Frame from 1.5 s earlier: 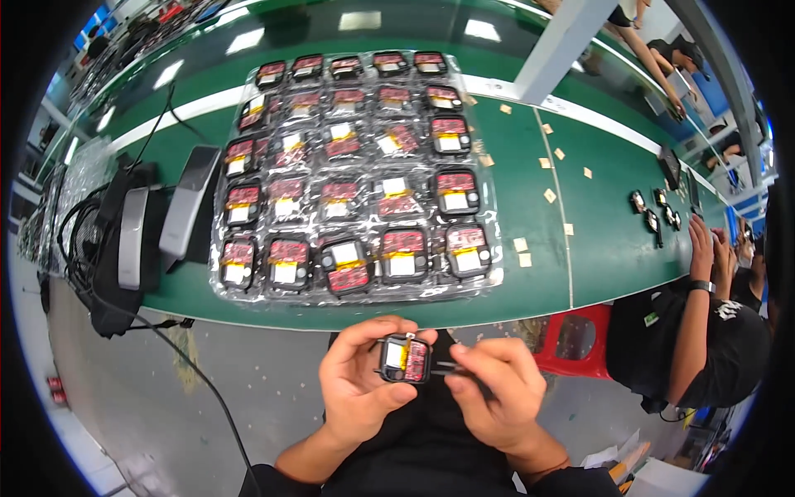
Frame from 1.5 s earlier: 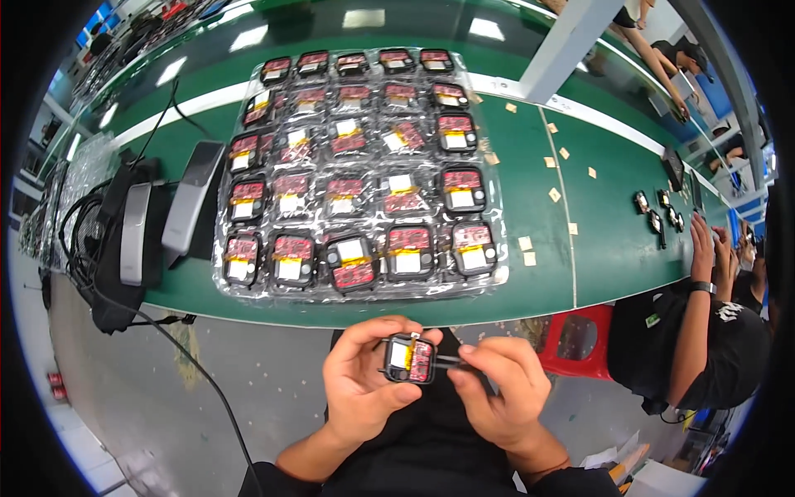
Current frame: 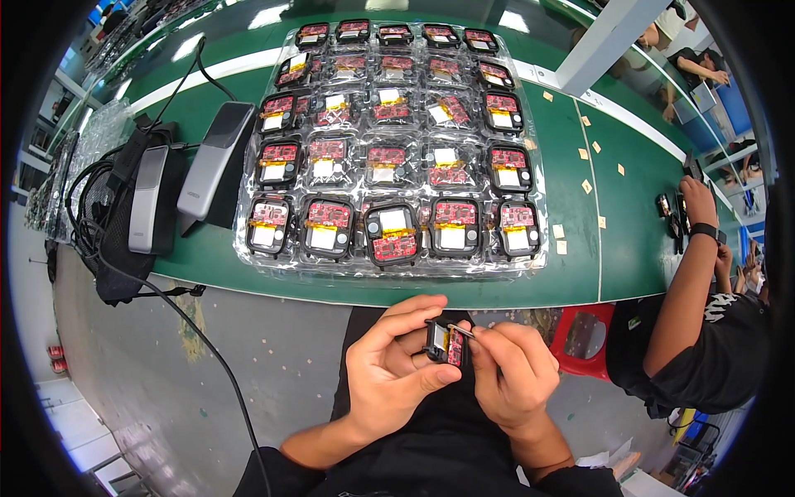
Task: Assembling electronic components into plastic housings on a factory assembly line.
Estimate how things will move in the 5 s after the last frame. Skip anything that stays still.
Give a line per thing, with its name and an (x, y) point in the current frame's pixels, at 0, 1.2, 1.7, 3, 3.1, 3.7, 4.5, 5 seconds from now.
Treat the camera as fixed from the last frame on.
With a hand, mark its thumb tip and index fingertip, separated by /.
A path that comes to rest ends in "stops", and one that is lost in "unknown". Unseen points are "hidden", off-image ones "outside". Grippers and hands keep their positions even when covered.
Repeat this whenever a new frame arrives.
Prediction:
metal tweezers: (465, 332) (588, 267) (581, 241) hidden hidden (506, 365) (483, 348) (472, 343)
black housing with red circuit board: (446, 343) (374, 324) (330, 165) (332, 158) stops
black housing with red circuit board: (683, 225) (683, 225) (683, 225) (604, 271) (593, 288) (457, 365) (462, 361) (459, 356)
left hand: (454, 377)/(431, 306) (414, 360)/(351, 300) (359, 177)/(328, 154) (509, 403)/(510, 387) (511, 401)/(508, 373) (469, 410)/(440, 341) (473, 405)/(449, 331) (470, 398)/(447, 330)
right hand: (471, 339)/(478, 328) (576, 273)/(587, 264) (579, 253)/(581, 245) (588, 295)/(615, 287) (576, 312)/(607, 300) (476, 380)/(501, 344) (492, 351)/(496, 339) (488, 351)/(488, 339)

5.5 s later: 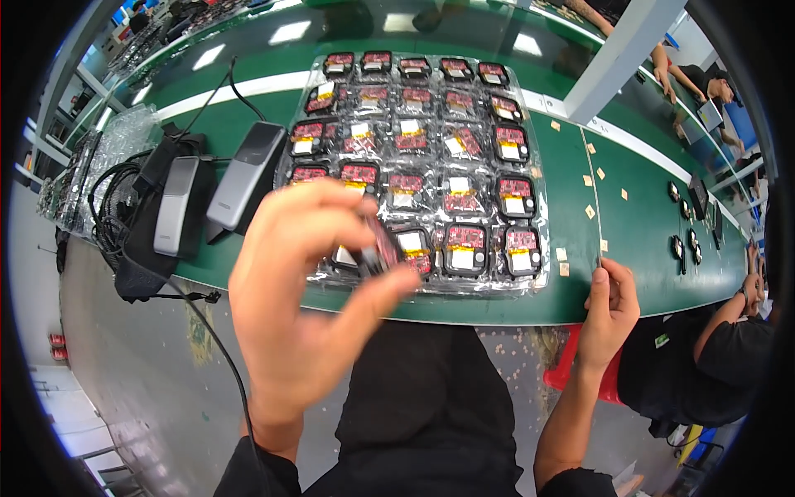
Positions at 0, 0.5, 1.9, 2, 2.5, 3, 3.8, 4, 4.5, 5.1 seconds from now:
metal tweezers: (600, 257) (599, 256) (580, 360) (551, 376) (498, 352) (485, 354) (482, 354) stops
black housing with red circuit board: (380, 246) hidden (364, 131) stops
black housing with red circuit board: (677, 246) (677, 246) (541, 342) (506, 361) (466, 362) (463, 361) stops
left hand: (407, 287)/(362, 233) (381, 150)/(363, 144) (490, 378)/(502, 343) (485, 376)/(499, 332) (467, 398)/(465, 333) (470, 398)/(460, 334) stops
right hand: (600, 277)/(602, 267) (598, 269)/(596, 262) (526, 362)/(560, 337) (493, 389)/(528, 356) (490, 366)/(500, 328) (495, 362)/(503, 357) (489, 361)/(498, 355) (490, 362)/(499, 355) (488, 362)/(496, 356) (484, 362)/(493, 358)

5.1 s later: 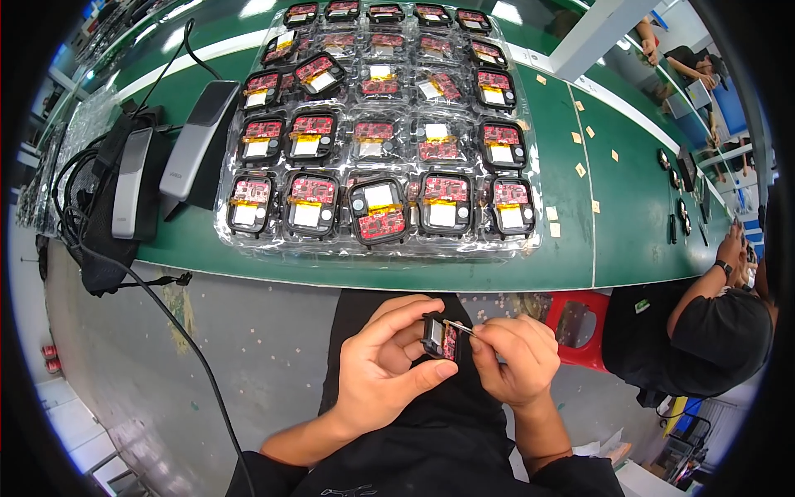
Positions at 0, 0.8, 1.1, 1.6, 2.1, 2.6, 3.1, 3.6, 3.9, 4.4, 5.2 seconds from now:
metal tweezers: (462, 328) (585, 205) (583, 204) (576, 209) (574, 212) (573, 212) (571, 210) (571, 211) (570, 211) (572, 216) hidden
black housing with red circuit board: (441, 338) (328, 106) (337, 23) (338, 40) stops
left hand: (450, 370)/(437, 302) (339, 143)/(302, 117) (351, 39)/(333, 23) (335, 66)/(335, 47) (342, 75)/(335, 45) (347, 33)/(331, 21) (345, 24)/(332, 23) (346, 26)/(337, 19) (336, 37)/(338, 23) (352, 41)/(346, 20) (360, 59)/(366, 14)
right hand: (470, 333)/(479, 328) (587, 219)/(589, 210) (586, 217)/(584, 209) (581, 221)/(581, 213) (579, 221)/(578, 215) (575, 222)/(575, 216) (572, 224)/(574, 217) (573, 224)/(575, 219) (573, 226)/(575, 219) (573, 226)/(575, 217) (621, 224)/(627, 202)

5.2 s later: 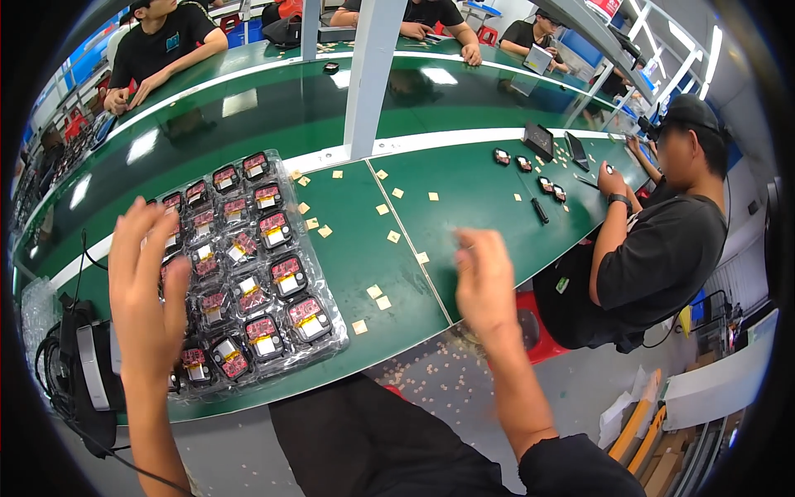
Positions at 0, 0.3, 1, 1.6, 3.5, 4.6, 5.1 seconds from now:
black housing with red circuit board: hidden hidden hidden hidden (393, 293) (303, 417) (310, 416)
thin black hand tool: (539, 210) (540, 206) (467, 148) stops
left hand: (179, 263)/(171, 226) (388, 466)/(394, 450) (402, 426)/(400, 417) (403, 425)/(400, 418) (390, 420)/(387, 407) (304, 443)/(290, 388) (314, 438)/(296, 386)
right hand: (465, 252)/(459, 232) (542, 208)/(551, 201) (482, 153)/(482, 146) (536, 159)/(535, 148) (392, 321)/(400, 298) (353, 407)/(333, 394) (353, 403)/(337, 392)

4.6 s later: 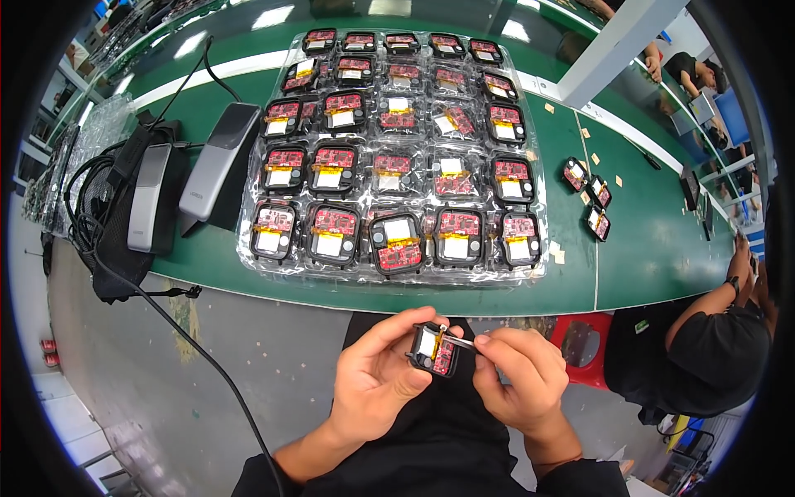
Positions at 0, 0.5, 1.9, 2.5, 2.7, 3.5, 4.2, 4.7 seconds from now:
metal tweezers: (460, 342) (460, 337) hidden (601, 233) (599, 233) (593, 229) stops
black housing with red circuit board: (435, 350) (437, 349) (437, 378) (403, 170) (400, 177) (422, 164) (426, 168) (415, 165)
left hand: (426, 383)/(427, 307) (434, 378)/(431, 307) (434, 411)/(431, 334) (405, 206)/(404, 145) (402, 191)/(401, 160) (411, 179)/(405, 167) (430, 188)/(417, 173) (425, 179)/(409, 170)
right hand: (477, 353)/(478, 334) (476, 349)/(475, 331) (534, 326)/(531, 308) (597, 241)/(603, 217) (593, 242)/(600, 219) (583, 239)/(595, 221) stops

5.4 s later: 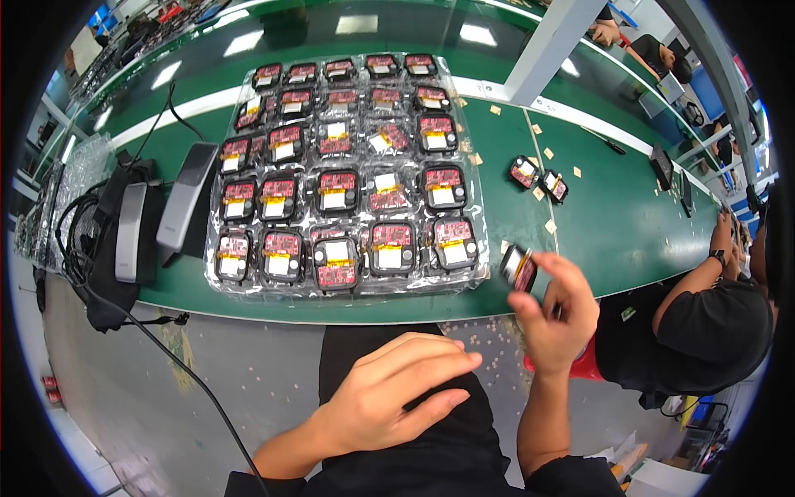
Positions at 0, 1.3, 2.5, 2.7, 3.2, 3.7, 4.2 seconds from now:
metal tweezers: hidden (445, 348) (432, 349) (496, 320) (543, 208) (550, 212) (552, 230)
black housing with red circuit board: (518, 268) (406, 358) (404, 358) (400, 380) (403, 213) (399, 183) hidden
black housing with red circuit board: (554, 186) (554, 186) (554, 186) (554, 186) (555, 181) (547, 175) (557, 209)
left hand: (461, 394)/(468, 352) (423, 396)/(410, 328) (421, 387)/(405, 322) (414, 405)/(399, 337) (419, 228)/(399, 210) (393, 193)/(390, 182) (396, 200)/(409, 186)
right hand: (503, 297)/(540, 262) (448, 355)/(455, 342) (441, 358)/(444, 344) (489, 327)/(494, 313) (534, 212)/(547, 192) (539, 214)/(564, 184) (540, 220)/(555, 205)

